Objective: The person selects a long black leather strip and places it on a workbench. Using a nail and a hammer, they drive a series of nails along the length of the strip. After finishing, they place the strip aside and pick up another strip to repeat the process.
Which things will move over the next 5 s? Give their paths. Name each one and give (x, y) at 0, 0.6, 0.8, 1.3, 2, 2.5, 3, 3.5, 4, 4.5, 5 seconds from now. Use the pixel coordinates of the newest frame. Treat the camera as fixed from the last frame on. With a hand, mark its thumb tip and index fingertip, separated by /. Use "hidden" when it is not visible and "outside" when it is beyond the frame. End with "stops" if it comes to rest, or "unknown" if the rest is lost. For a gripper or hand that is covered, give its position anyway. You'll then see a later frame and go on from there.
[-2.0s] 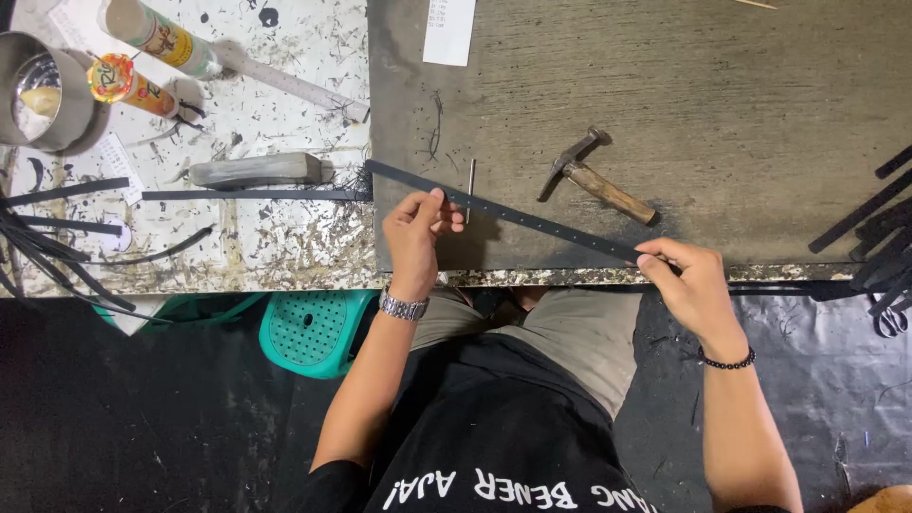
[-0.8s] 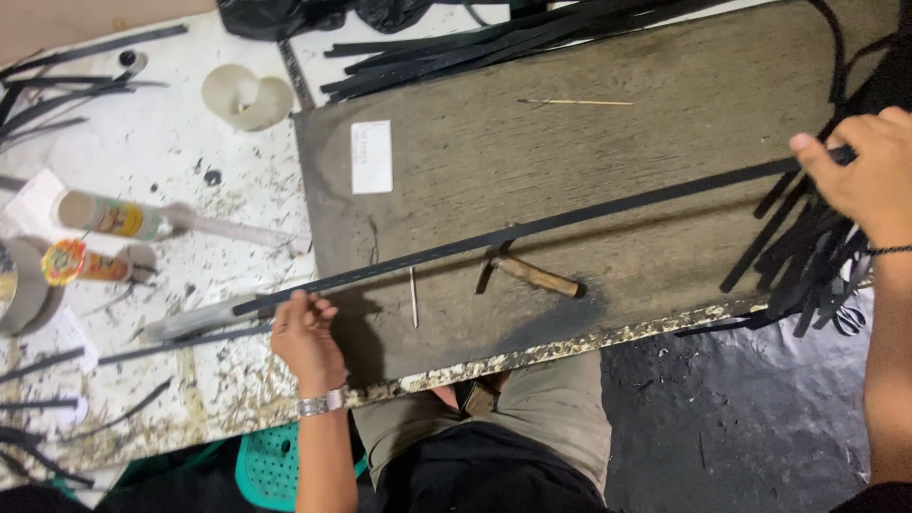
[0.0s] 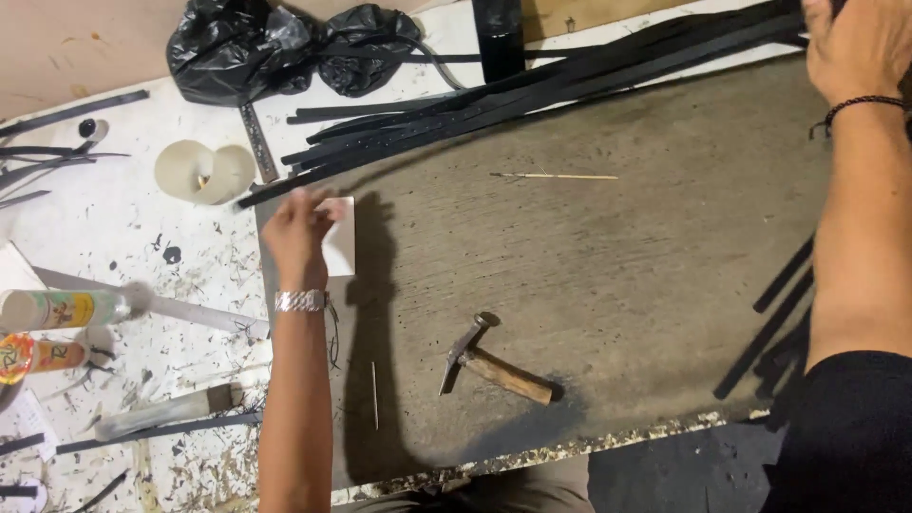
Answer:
black leather strip: hidden hidden hidden hidden (908, 321) outside (787, 367) (620, 403) (562, 507) outside (451, 497)
left hand: (304, 194)/(314, 194) (547, 270)/(556, 266) (661, 321)/(667, 314) (768, 376)/(736, 348) (851, 395)/(829, 390) (831, 409)/(809, 405) (601, 481)/(583, 495) (397, 458)/(402, 450) (385, 383)/(380, 394) (452, 447)/(453, 468) (406, 385)/(425, 395)

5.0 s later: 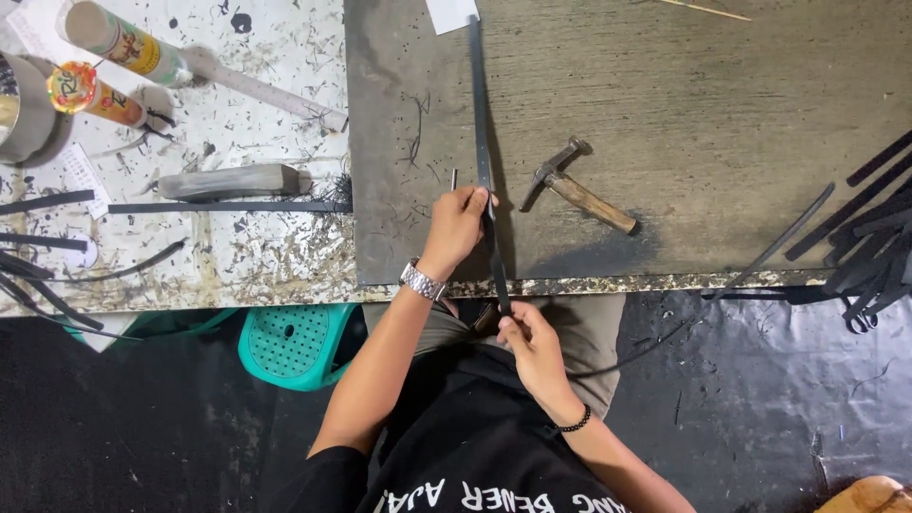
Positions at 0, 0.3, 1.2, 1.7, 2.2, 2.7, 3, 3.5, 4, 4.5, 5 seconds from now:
black leather strip: (504, 305) (497, 268) (519, 232) (463, 195) (518, 162) (570, 186) (563, 204) (523, 225) (550, 255) (522, 242) (498, 264)
left hand: (481, 190)/(495, 207) (478, 248)/(503, 270) (511, 284)/(529, 286) (472, 221)/(499, 217) (492, 269)/(505, 259) (500, 278)/(509, 271) (488, 309)/(510, 285) (502, 290)/(499, 240) (494, 284)/(515, 267) (520, 288)/(514, 262) (505, 321)/(498, 303)
right hand: (507, 317)/(502, 304) (495, 291)/(493, 291) (513, 256)/(511, 253) (502, 329)/(496, 325) (502, 242)/(506, 238) (513, 276)/(513, 248) (500, 301)/(496, 293) (495, 315)/(494, 325) (502, 344)/(497, 337) (499, 334)/(511, 337) (513, 282)/(503, 287)

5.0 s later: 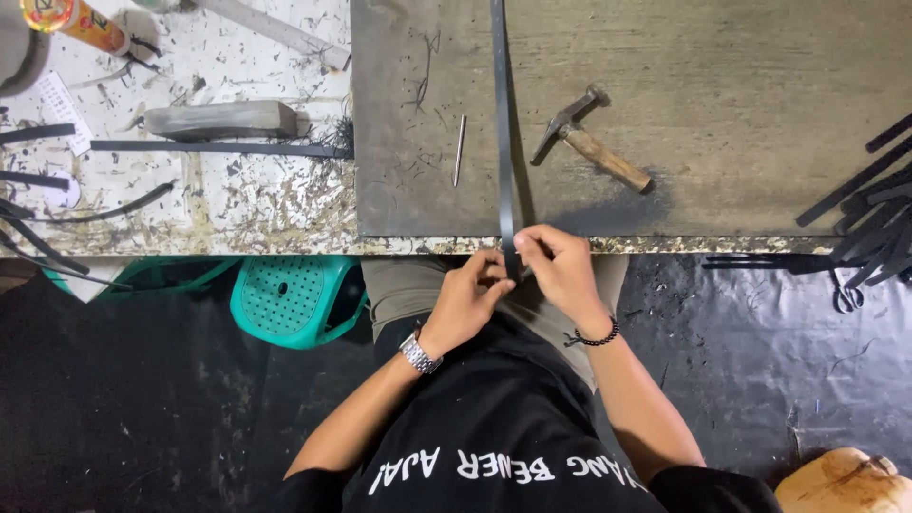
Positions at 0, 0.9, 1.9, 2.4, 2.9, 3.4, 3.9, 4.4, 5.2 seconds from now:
black leather strip: (507, 221) (507, 213) (508, 195) (496, 185) (506, 159) (504, 179) (503, 196) stops
left hand: (512, 280)/(505, 262) (504, 239)/(506, 240) (497, 208)/(500, 209) (459, 148)/(450, 136) (497, 174)/(504, 164) (502, 176)/(505, 162) (504, 197)/(503, 153) (482, 169)/(484, 146) (449, 161)/(445, 159)
right hand: (522, 240)/(511, 245) (527, 241)/(516, 239) (511, 213)/(510, 185) (500, 207)/(497, 187) (503, 213)/(501, 194) (505, 217)/(509, 214) (506, 210)/(507, 198) (501, 209)/(503, 188) (500, 215)/(501, 174)

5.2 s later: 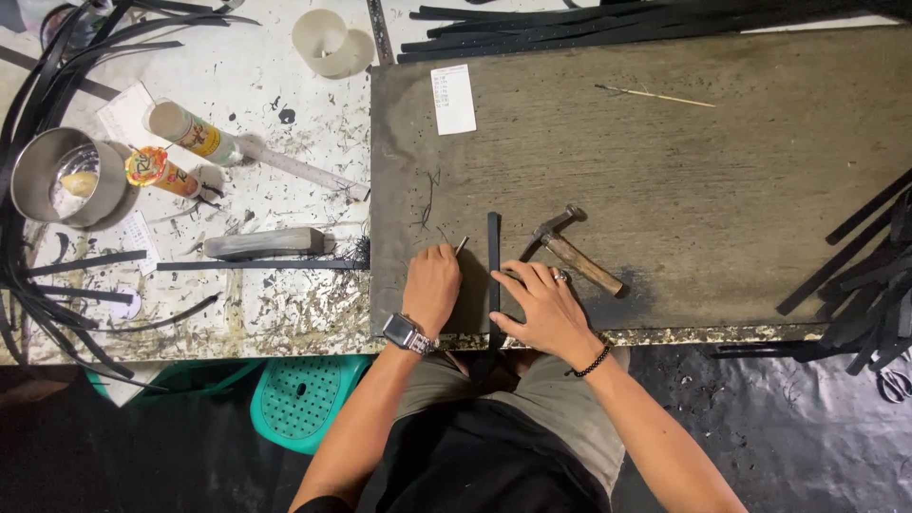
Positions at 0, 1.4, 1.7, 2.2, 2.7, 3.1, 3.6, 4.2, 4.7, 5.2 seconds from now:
hammer with wooden handle: (574, 256) (574, 256) (574, 256) (574, 256) (574, 256) (574, 256) (574, 256) (574, 256) (574, 256) (578, 281)
thin metal nail punch: (457, 251) (461, 256) (461, 256) (466, 258) (469, 262) (476, 265) (475, 264) (475, 265) (478, 273) (475, 274)
left hand: (449, 267)/(446, 266) (476, 261)/(478, 267) (478, 264)/(480, 270) (480, 271)/(482, 272) (483, 276)/(485, 272) (482, 277)/(494, 270) stops
right hand: (494, 313)/(493, 277) (494, 319)/(499, 254) (496, 319)/(500, 257) (498, 318)/(498, 262) (496, 317)/(496, 260) (498, 319)/(498, 260) (498, 318)/(498, 258) (498, 319)/(501, 259) (536, 283)/(542, 255) (559, 301)/(569, 297)

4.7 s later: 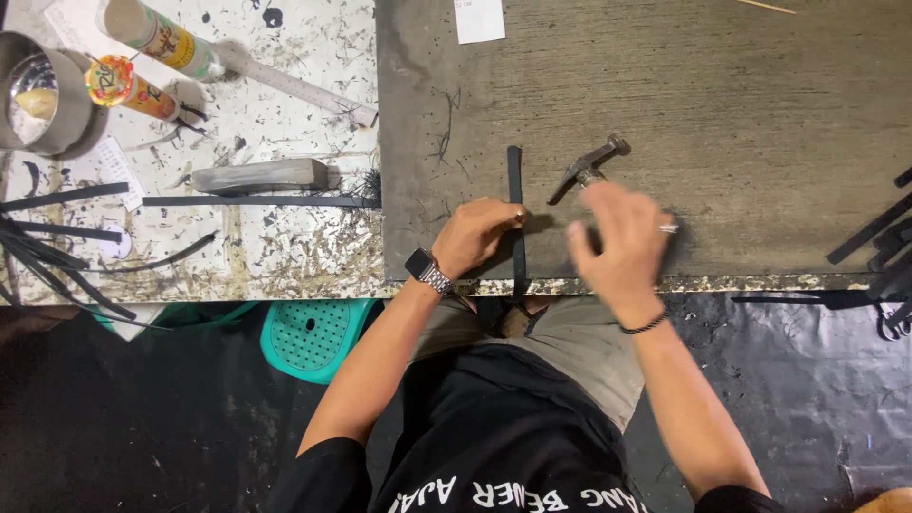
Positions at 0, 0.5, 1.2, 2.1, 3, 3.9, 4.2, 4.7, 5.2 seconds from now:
black leather strip: (519, 247) (519, 247) (519, 247) (517, 241) (520, 219) stops
hammer with wooden handle: (607, 192) (619, 226) (630, 229) (638, 180) stops
thin metal nail punch: (519, 218) (522, 219) (523, 222) (492, 184) (506, 185) (508, 185) (512, 186) (512, 182) (520, 188)
left hand: (508, 217)/(527, 213) (506, 218)/(521, 216) (510, 220)/(523, 221) (489, 174)/(498, 184) (514, 189)/(514, 192) (516, 189)/(517, 189) (516, 192)/(517, 194) (518, 188)/(517, 191) (519, 192)/(525, 193)
right hand: (570, 225)/(580, 194) (598, 247)/(606, 243) (613, 245)/(630, 248) (514, 260)/(517, 233) (516, 241)/(524, 224) stops

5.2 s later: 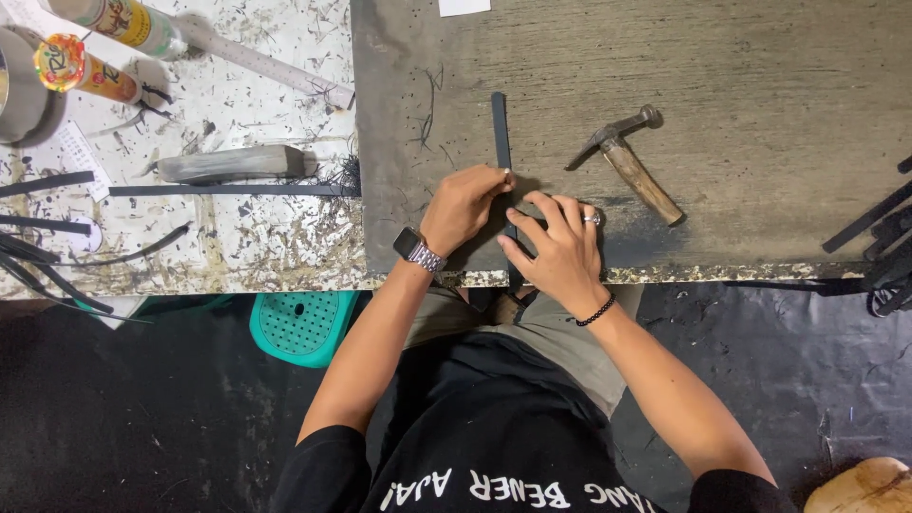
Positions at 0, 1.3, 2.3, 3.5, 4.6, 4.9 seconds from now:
hammer with wooden handle: (630, 168) (630, 168) (638, 167) (609, 167) stops
thin metal nail punch: (506, 177) (503, 169) (510, 185) (511, 192) (481, 178) (488, 182)
left hand: (505, 181)/(511, 183) (505, 174)/(506, 184) (496, 188)/(514, 188) (509, 196)/(510, 194) (484, 174)/(490, 176) (492, 179)/(497, 183)
right hand: (503, 232)/(512, 215) (502, 232)/(511, 214) (622, 179)/(640, 159) (609, 182)/(627, 160) (508, 235)/(509, 218) (507, 234)/(509, 218)

